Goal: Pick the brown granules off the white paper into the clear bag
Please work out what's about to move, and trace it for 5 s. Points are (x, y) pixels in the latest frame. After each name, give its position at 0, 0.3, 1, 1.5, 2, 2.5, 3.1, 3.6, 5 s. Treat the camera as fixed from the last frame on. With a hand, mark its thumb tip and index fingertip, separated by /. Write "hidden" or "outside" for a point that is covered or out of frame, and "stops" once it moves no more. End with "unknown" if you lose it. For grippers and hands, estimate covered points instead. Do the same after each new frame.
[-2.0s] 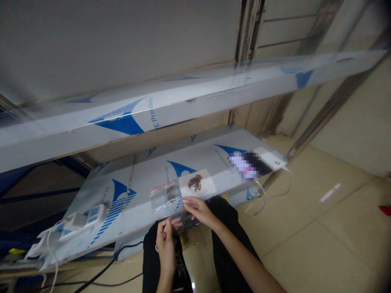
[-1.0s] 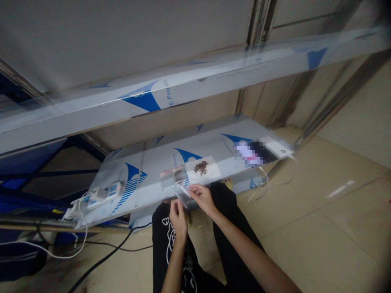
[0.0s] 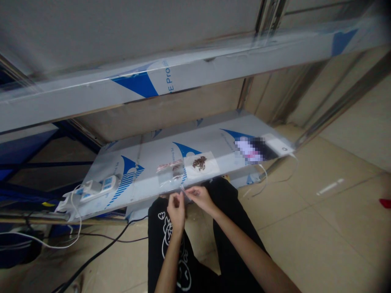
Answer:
left hand: (183, 194)/(182, 198) (184, 194)/(184, 202) (182, 194)/(184, 203) (182, 195)/(184, 202) (187, 197)/(188, 202) (187, 198)/(188, 202) (188, 196)/(190, 199) (189, 208)/(188, 201) (193, 205)/(195, 197)
right hand: (186, 193)/(184, 193) (184, 198)/(183, 200) (184, 197)/(182, 198) (184, 199)/(182, 198) (188, 197)/(186, 196) (192, 193)/(190, 195) (191, 192)/(186, 193) (187, 207)/(188, 202) (194, 203)/(194, 207)

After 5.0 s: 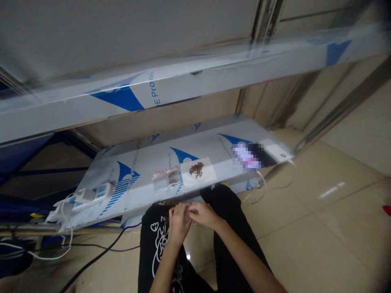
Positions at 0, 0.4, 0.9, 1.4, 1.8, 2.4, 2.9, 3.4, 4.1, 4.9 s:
small clear zip bag: (186, 212) (193, 195) (187, 184) stops
left hand: (188, 215)/(191, 207) (189, 194)/(193, 189) (190, 182)/(188, 181) (185, 181)/(185, 176) stops
right hand: (189, 214)/(189, 218) (199, 195)/(194, 196) (201, 172)/(201, 173) (196, 172)/(197, 172) (187, 178)/(187, 178) (201, 172)/(202, 169) (199, 171)/(199, 169) (192, 171)/(193, 172) (196, 169)/(197, 168) (198, 172)/(197, 171)

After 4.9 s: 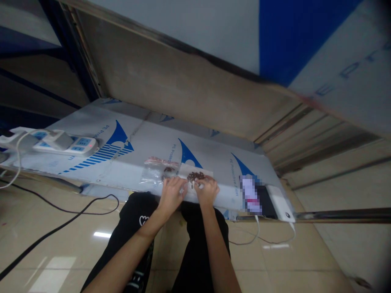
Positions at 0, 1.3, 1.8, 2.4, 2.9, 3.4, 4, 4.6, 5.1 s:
small clear zip bag: (183, 190) (178, 190) (171, 185) (179, 188) stops
left hand: (185, 186)/(188, 184) (185, 186)/(186, 181) (174, 176)/(175, 173) (185, 184)/(187, 182) stops
right hand: (197, 184)/(197, 182) (205, 176)/(200, 175) (201, 184)/(200, 180) (201, 184)/(201, 182) (196, 181)/(198, 181) (185, 187)/(185, 186) (196, 183)/(197, 179) (197, 182)/(197, 182) (192, 180)/(193, 180)

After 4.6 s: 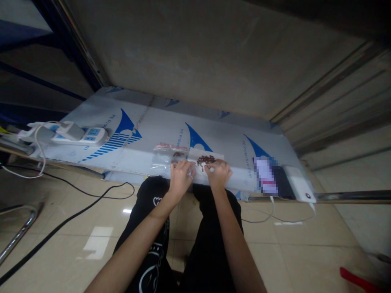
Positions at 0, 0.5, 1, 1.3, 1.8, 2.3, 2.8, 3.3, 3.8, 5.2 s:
small clear zip bag: (191, 172) (190, 171) (191, 171) (192, 172) (194, 173) (198, 173) (199, 170) (199, 170) (198, 171) (198, 174)
right hand: (207, 165)/(208, 165) (202, 163)/(203, 163) (198, 168)/(197, 168) (203, 165)/(198, 163) (199, 173)/(197, 169) (205, 167)/(204, 165) (209, 166)/(207, 165) (209, 166)/(207, 166) (205, 167)/(204, 168) (202, 169)/(201, 168)

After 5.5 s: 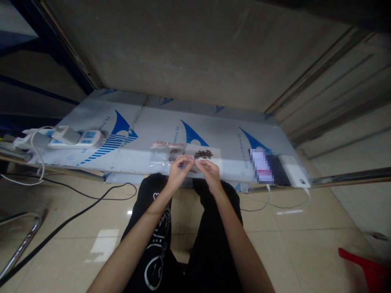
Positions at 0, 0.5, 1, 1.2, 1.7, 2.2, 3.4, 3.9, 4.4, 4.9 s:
small clear zip bag: (195, 168) (193, 168) (190, 171) (187, 172) (182, 156) (176, 157) (172, 159) (173, 155) stops
small clear zip bag: hidden hidden hidden hidden hidden (158, 155) (149, 161) (170, 168) (188, 173) (200, 185)
left hand: (193, 161)/(194, 162) (190, 160)/(191, 165) (190, 165)/(191, 166) (187, 166)/(187, 167) (163, 161)/(160, 156) (158, 162)/(156, 155) (137, 158)/(137, 155) (161, 167)/(162, 166) (188, 175)/(179, 167) (201, 182)/(201, 182)
right hand: (197, 163)/(197, 162) (202, 160)/(196, 162) (194, 165)/(193, 166) (190, 169)/(189, 171) (192, 159)/(189, 158) (185, 157)/(185, 148) (183, 162)/(180, 157) (186, 168)/(180, 167) (201, 172)/(198, 168) (205, 175)/(198, 174)

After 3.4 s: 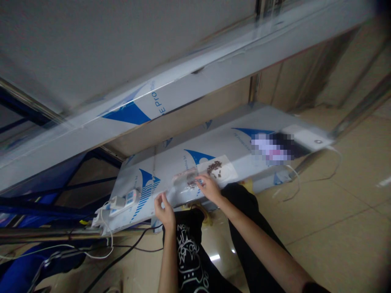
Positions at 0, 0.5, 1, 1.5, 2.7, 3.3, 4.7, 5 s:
small clear zip bag: (173, 194) (188, 192) (203, 189) (217, 194) (211, 197) (211, 198) (216, 198) (212, 196)
left hand: (164, 196)/(163, 194) (181, 194)/(183, 193) (203, 191)/(193, 188) (217, 191)/(218, 191) (206, 190)/(209, 196) (205, 190)/(210, 197) (214, 196)/(216, 201) (215, 199)/(216, 202)
right hand: (198, 183)/(194, 179) (199, 185)/(196, 187) (213, 183)/(211, 181) (216, 184)/(212, 186) (209, 192)/(206, 194) (209, 192)/(206, 191) (214, 192)/(210, 191) (212, 197)/(208, 189)

